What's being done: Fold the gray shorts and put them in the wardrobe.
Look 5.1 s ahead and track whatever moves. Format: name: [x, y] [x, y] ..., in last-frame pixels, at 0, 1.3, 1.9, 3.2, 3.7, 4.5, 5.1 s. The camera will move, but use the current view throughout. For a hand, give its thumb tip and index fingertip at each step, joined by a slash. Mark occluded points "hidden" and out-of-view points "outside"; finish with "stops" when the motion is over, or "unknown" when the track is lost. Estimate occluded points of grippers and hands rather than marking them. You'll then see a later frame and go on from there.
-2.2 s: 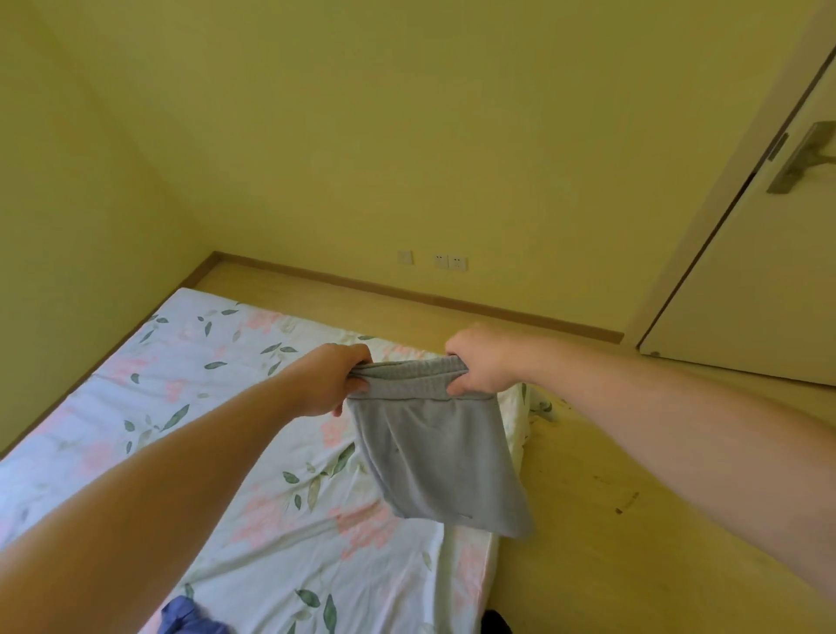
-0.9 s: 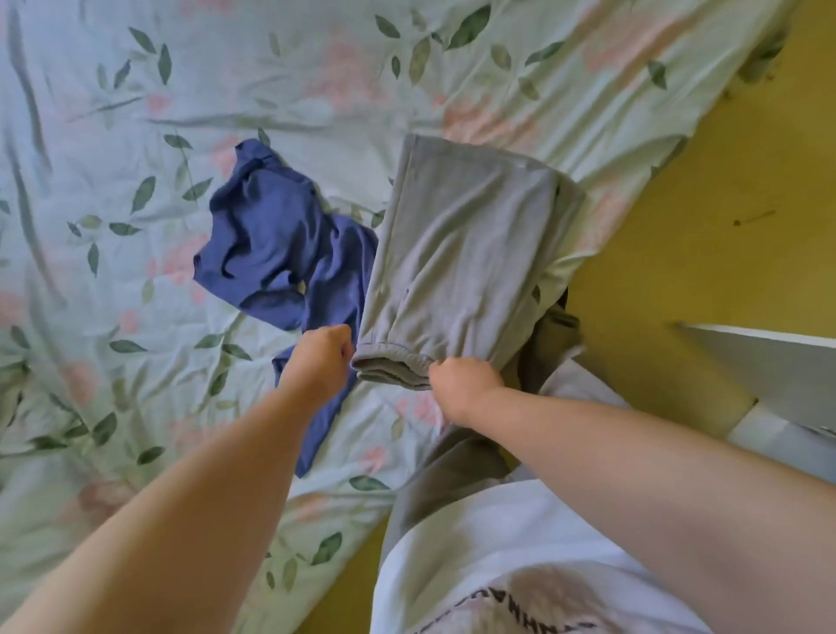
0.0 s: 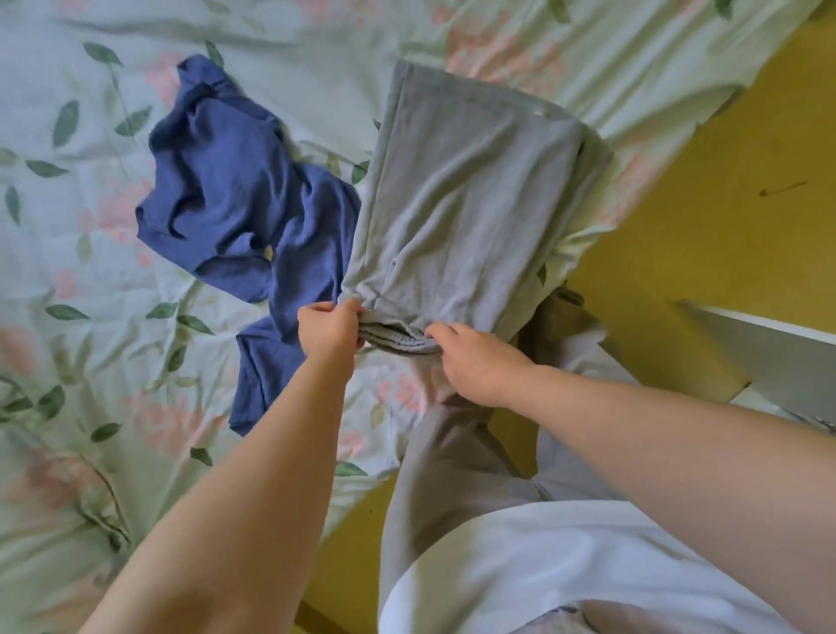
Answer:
gray shorts: [464, 209] [493, 173] [472, 200] hidden hidden hidden hidden
left hand: [356, 306]/[343, 311] [469, 128]/[475, 110] [424, 237]/[438, 180] unknown
right hand: [452, 352]/[431, 338] [537, 146]/[549, 135] [505, 251]/[510, 224] unknown

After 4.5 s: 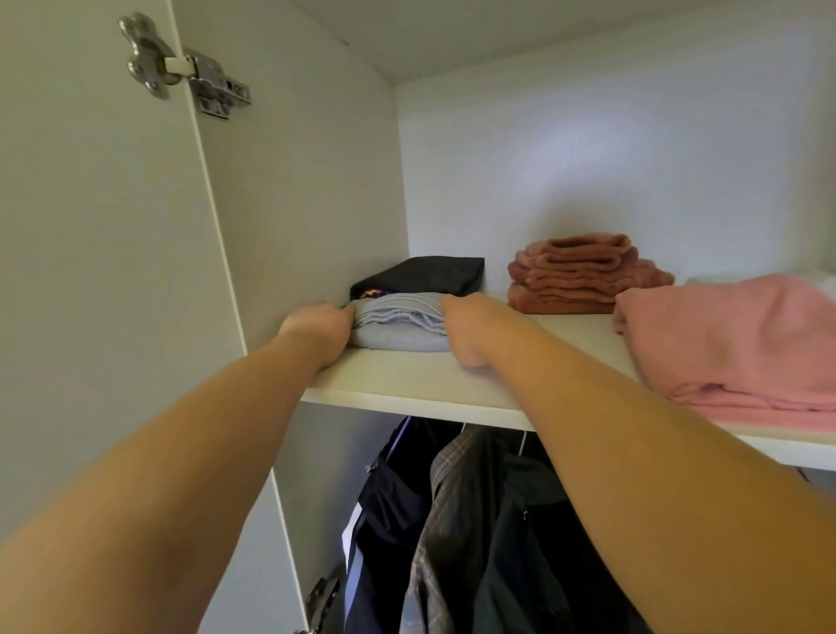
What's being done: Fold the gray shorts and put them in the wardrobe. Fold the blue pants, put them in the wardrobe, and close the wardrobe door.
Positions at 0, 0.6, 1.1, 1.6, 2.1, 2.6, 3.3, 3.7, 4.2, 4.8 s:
gray shorts: [398, 324] [375, 324] hidden hidden hidden hidden hidden hidden hidden hidden
left hand: [341, 321]/[344, 309] [296, 355]/[316, 315] unknown
right hand: [462, 342]/[453, 306] [415, 320]/[407, 286] unknown

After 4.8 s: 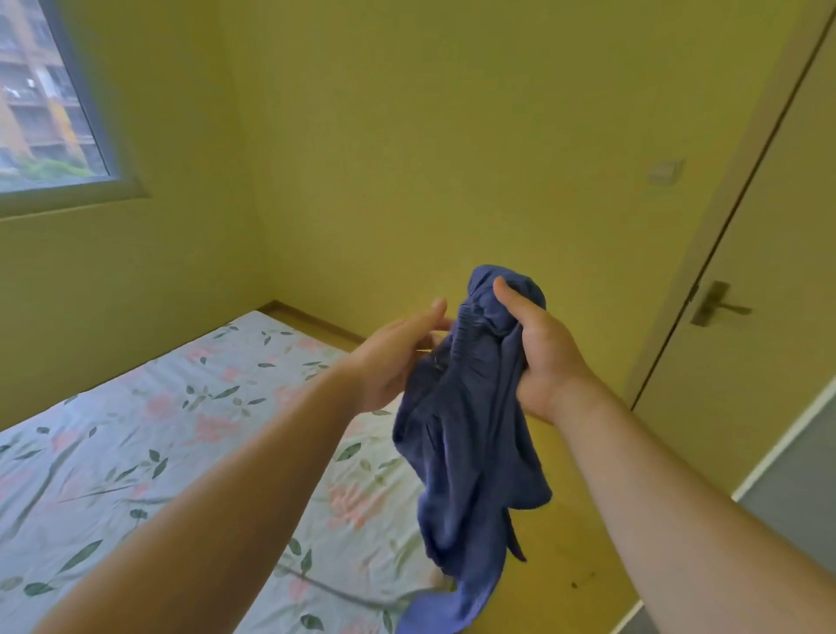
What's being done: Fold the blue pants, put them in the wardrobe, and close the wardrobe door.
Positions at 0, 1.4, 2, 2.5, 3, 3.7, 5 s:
blue pants: [473, 425] [518, 371] [527, 358] [524, 365] [501, 369] [527, 368] [520, 358]
left hand: [454, 313]/[465, 334] [446, 237]/[458, 236] [475, 169]/[474, 188] [477, 173]/[483, 181] [508, 178]/[509, 168] [532, 193]/[543, 207] [507, 195]/[518, 165]
right hand: [484, 286]/[465, 311] [651, 230]/[679, 244] [671, 222]/[657, 227] [663, 257]/[619, 244] [590, 287]/[575, 293] [549, 191]/[554, 218] [602, 186]/[599, 160]

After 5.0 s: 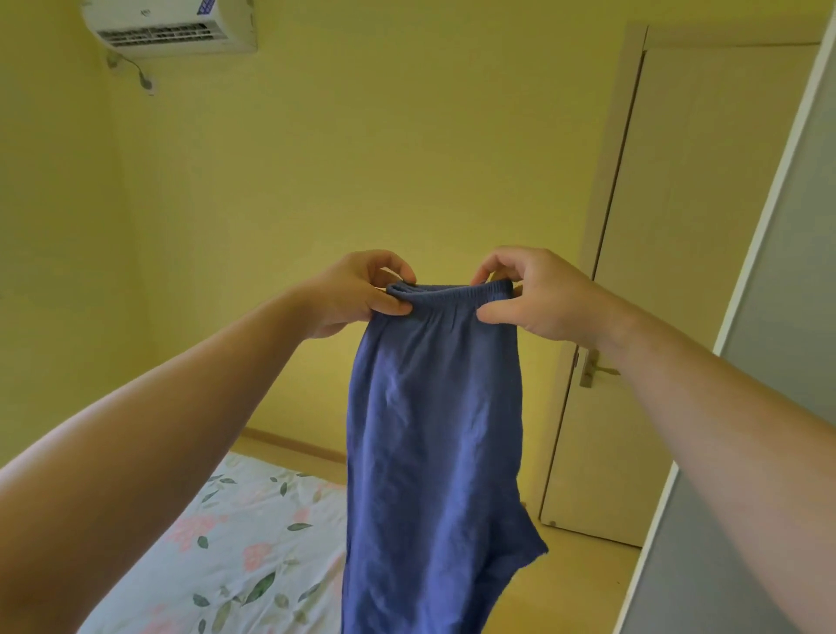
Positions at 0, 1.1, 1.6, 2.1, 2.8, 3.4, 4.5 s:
blue pants: [438, 457] [463, 451] [388, 426] [355, 404] [370, 378] [297, 570] outside
left hand: [407, 315]/[414, 288] [466, 303]/[473, 299] [373, 250]/[372, 252] [322, 262]/[323, 262] [315, 312]/[316, 313] outside outside
right hand: [482, 310]/[476, 290] [464, 371]/[472, 329] [464, 461]/[460, 457] [428, 403]/[417, 404] [422, 392]/[419, 390] outside/[324, 623] outside

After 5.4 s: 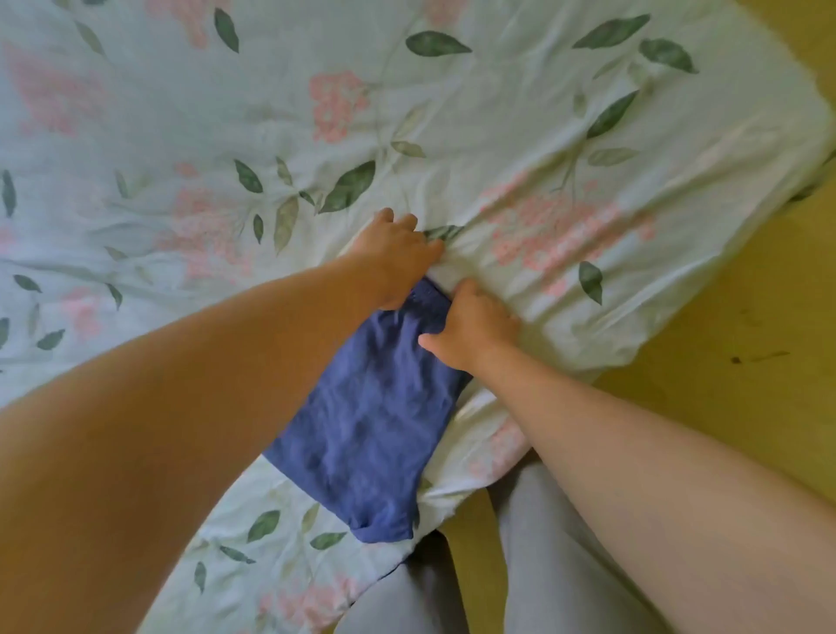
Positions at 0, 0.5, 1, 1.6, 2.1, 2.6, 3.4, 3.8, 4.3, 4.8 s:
blue pants: [372, 412] [367, 400] [319, 467] [336, 437] [339, 441] [356, 431] hidden hidden hidden hidden
left hand: [394, 290]/[424, 254] [397, 298]/[408, 274] [303, 341]/[319, 336] [273, 460]/[291, 429] [274, 445]/[291, 434] [317, 388]/[343, 355] outside unknown
right hand: [423, 336]/[460, 302] [434, 327]/[457, 318] [379, 426]/[377, 407] [334, 508]/[337, 457] [349, 493]/[341, 482] [396, 436]/[413, 410] unknown

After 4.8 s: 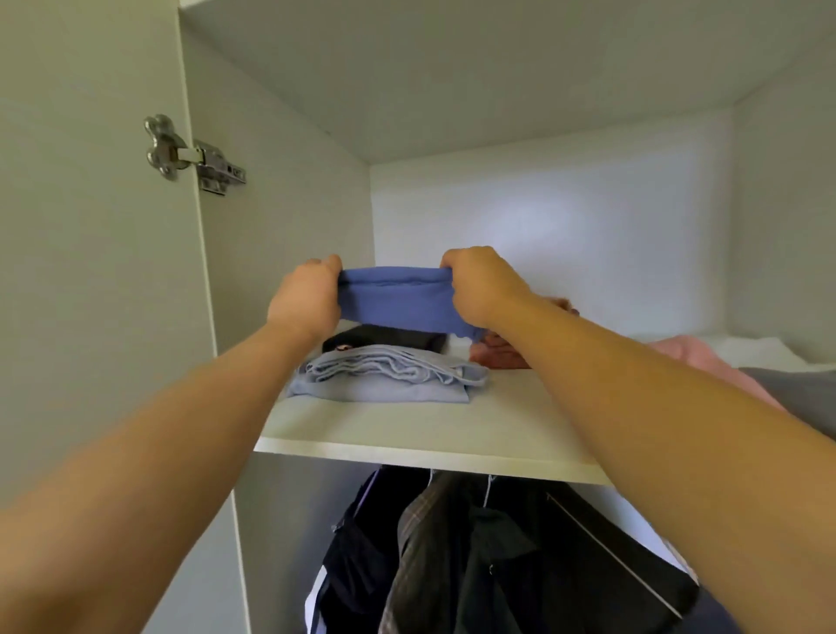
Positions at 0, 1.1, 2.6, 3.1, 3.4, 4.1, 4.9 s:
blue pants: [398, 299] [375, 349] [363, 354] [518, 364] stops
folded pink garment: [699, 363] [699, 363] [699, 363] [699, 363] [699, 363] [642, 367] outside
left hand: [318, 295]/[330, 281] [331, 393]/[344, 346] [320, 389]/[336, 345] [482, 356]/[492, 334] [595, 344]/[597, 338] [611, 300]/[609, 301] [799, 173]/outside
right hand: [470, 287]/[453, 281] [418, 394]/[418, 351] [414, 391]/[421, 349] [524, 366]/[523, 354] [672, 386]/[666, 376] [648, 390]/[647, 367] outside

